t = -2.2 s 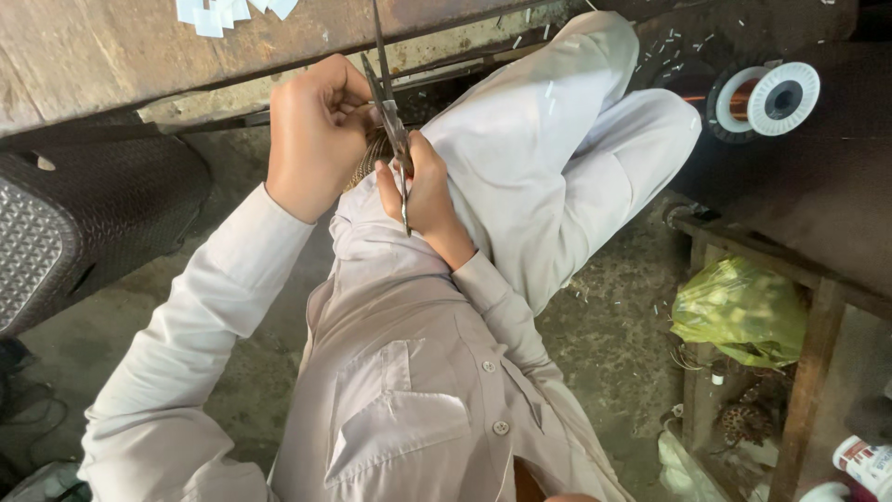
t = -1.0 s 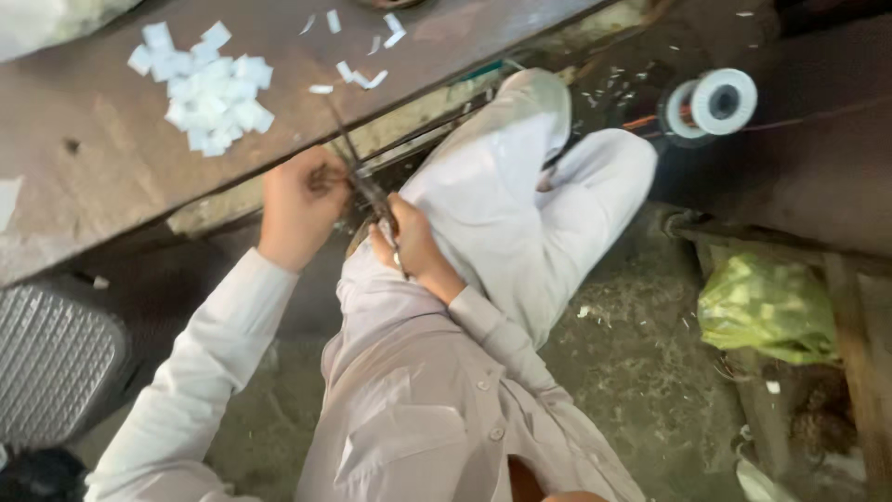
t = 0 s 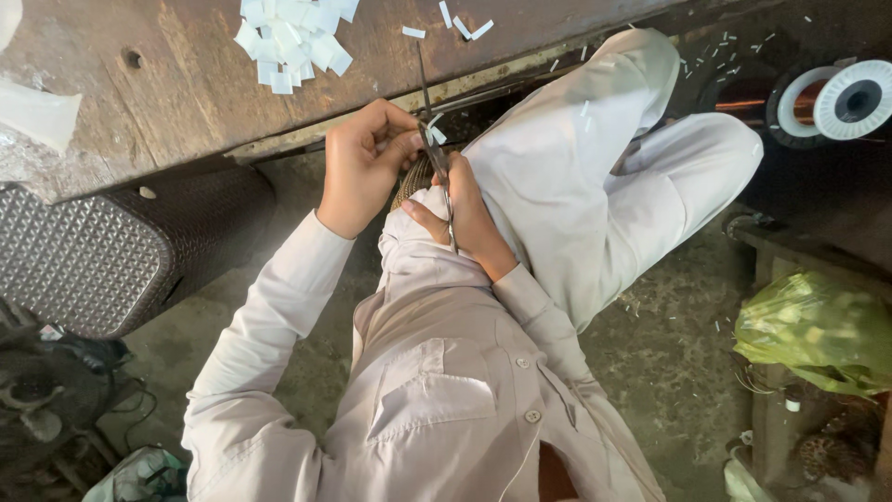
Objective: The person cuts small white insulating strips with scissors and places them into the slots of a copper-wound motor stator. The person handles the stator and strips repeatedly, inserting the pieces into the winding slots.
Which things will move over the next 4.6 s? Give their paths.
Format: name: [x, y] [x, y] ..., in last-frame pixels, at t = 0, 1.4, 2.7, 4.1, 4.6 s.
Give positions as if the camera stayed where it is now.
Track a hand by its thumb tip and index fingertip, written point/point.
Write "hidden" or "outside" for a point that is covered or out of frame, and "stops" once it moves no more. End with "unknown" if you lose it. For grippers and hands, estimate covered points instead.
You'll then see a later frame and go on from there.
large metal scissors: [436, 151] [505, 145] [427, 190] [482, 141] [483, 123]
small white insulating piece: [426, 132] [387, 109] hidden hidden hidden
left hand: [420, 135]/[415, 132] [376, 111]/[376, 100] [370, 192]/[380, 180] outside unknown
right hand: [407, 206]/[435, 170] [456, 170]/[470, 176] [427, 206]/[446, 204] [447, 171]/[465, 187] [449, 155]/[466, 173]

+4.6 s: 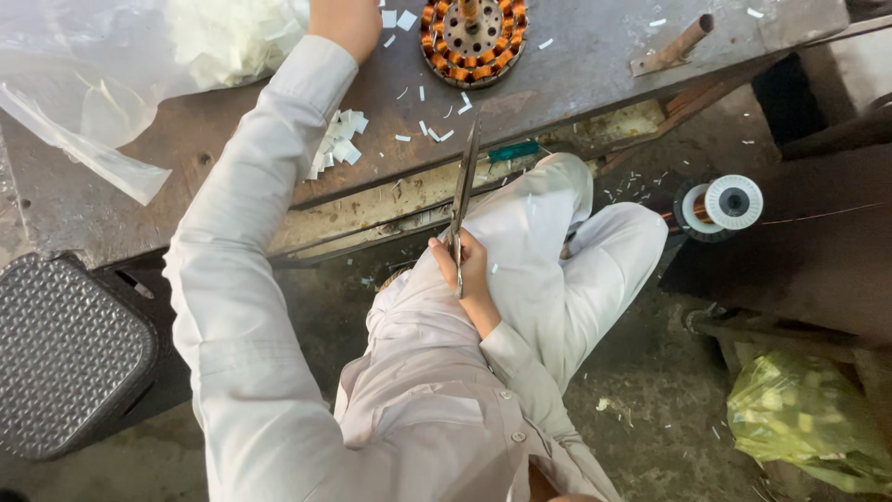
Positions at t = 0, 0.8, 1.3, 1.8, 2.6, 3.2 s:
small white insulating piece: hidden [386, 12] [386, 19] [403, 84] [432, 195] [432, 193]
right hand: [433, 242]/[448, 256] [437, 235]/[447, 247] [437, 235]/[448, 247] [438, 238]/[451, 251] [417, 261]/[443, 253] [427, 252]/[452, 266]

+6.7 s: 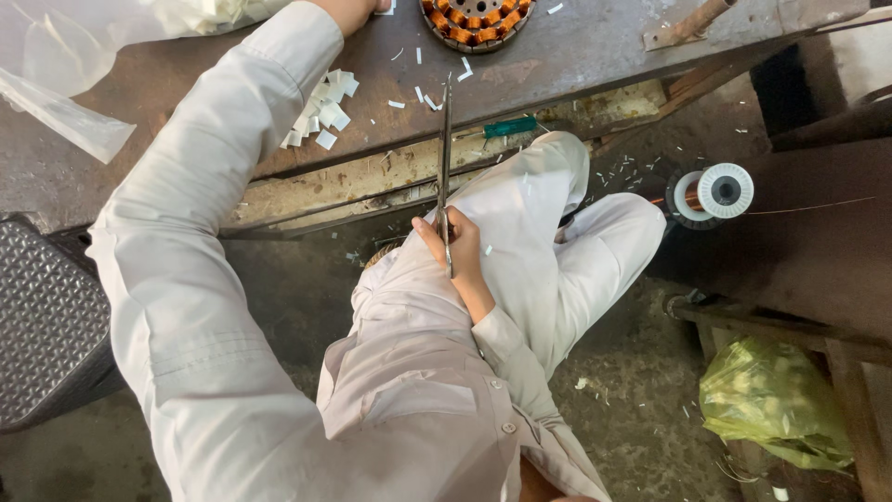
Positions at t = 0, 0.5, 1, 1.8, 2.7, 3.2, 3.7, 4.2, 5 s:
large metal scissors: [443, 191] [454, 184] [456, 186] [456, 202] [468, 215] [464, 213] [420, 221] [413, 227] [447, 207]
right hand: [417, 221]/[440, 237] [423, 218]/[442, 233] [425, 219]/[441, 231] [427, 232]/[439, 238] [423, 246]/[431, 238] [419, 248]/[426, 240] [403, 261]/[422, 243] [390, 269]/[415, 252] [424, 237]/[448, 255]

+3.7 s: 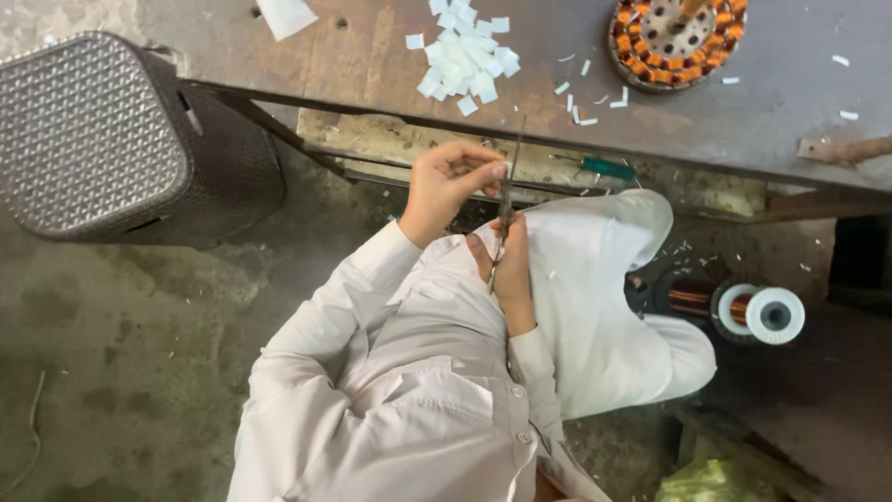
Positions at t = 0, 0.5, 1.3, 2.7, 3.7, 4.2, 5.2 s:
large metal scissors: [506, 206] [502, 208] [534, 206] [538, 199] [734, 170] [710, 168] [700, 170]
small white insulating piece: hidden hidden hidden outside [673, 158] [674, 188] [673, 183]
left hand: [494, 174]/[497, 165] [499, 180]/[500, 172] [478, 36]/[476, 34] outside [598, 151]/[613, 141] [607, 190]/[631, 172] [609, 176]/[621, 156]
right hand: [474, 236]/[497, 227] [464, 237]/[493, 231] [501, 223]/[514, 249] [501, 218]/[510, 241] [639, 166]/[651, 162] [620, 192]/[634, 191] [641, 190]/[653, 185]

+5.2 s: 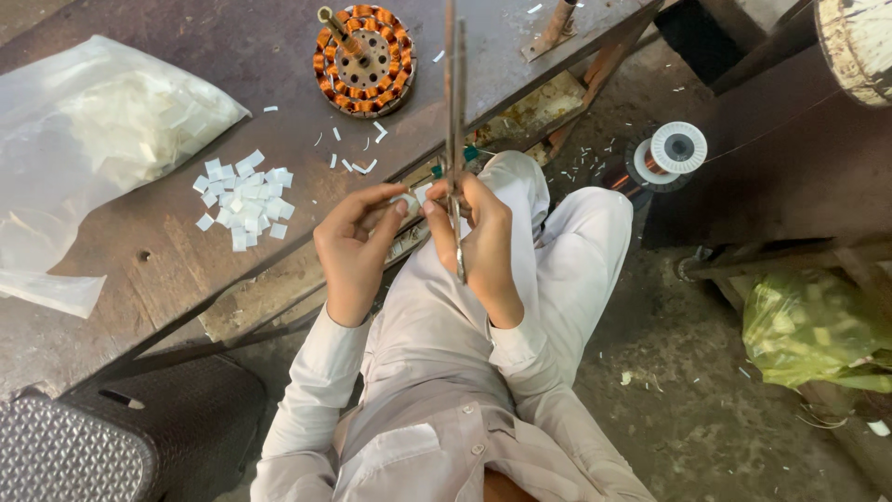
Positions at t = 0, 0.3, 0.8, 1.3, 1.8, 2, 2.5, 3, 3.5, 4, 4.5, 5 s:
large metal scissors: [454, 156] [422, 172] [423, 170] [437, 182] [459, 176] [459, 170] [436, 186] [439, 193] [369, 251] [372, 253] [374, 251] [378, 247]
small white insulating piece: [415, 199] [420, 199] [417, 199] [421, 212] [419, 211] [415, 205] [406, 215] [364, 201] [326, 188] [337, 222] [343, 223] [332, 221]
left hand: [402, 209]/[398, 188] [408, 204]/[406, 190] [408, 207]/[409, 193] [411, 212]/[416, 200] [411, 212]/[414, 198] [407, 212]/[405, 203] [397, 225]/[397, 213] [339, 186]/[335, 177] [323, 198]/[321, 187] [338, 228]/[334, 218] [343, 230]/[340, 220] [333, 229]/[330, 220]
right hand: [427, 203]/[433, 192] [431, 205]/[439, 195] [424, 205]/[433, 194] [432, 211]/[439, 201] [426, 213]/[439, 199] [425, 210]/[439, 196] [414, 218]/[430, 207] [407, 224]/[421, 211] [352, 294]/[370, 270] [360, 295]/[377, 275] [367, 284]/[390, 285] [373, 273]/[393, 278]

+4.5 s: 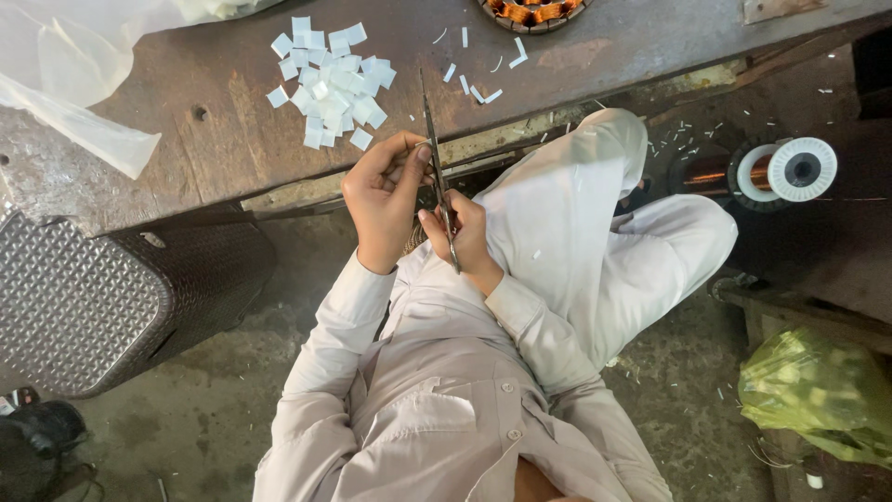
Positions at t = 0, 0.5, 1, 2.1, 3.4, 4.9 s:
large metal scissors: [440, 181] [450, 179] [538, 297] [518, 292] stops
copper-wound motor stator: [534, 7] [534, 7] [534, 7] [534, 7] outside outside
small white insulating piece: hidden hidden hidden hidden [574, 133] outside
left hand: [422, 153]/[421, 139] [415, 151]/[413, 138] [310, 86]/[275, 95] [271, 60]/[260, 54] outside [573, 0]/outside
right hand: [419, 213]/[442, 221] [430, 203]/[449, 215] [558, 339]/[570, 310] [450, 182]/[453, 155] [571, 144]/[586, 131] [607, 1]/outside

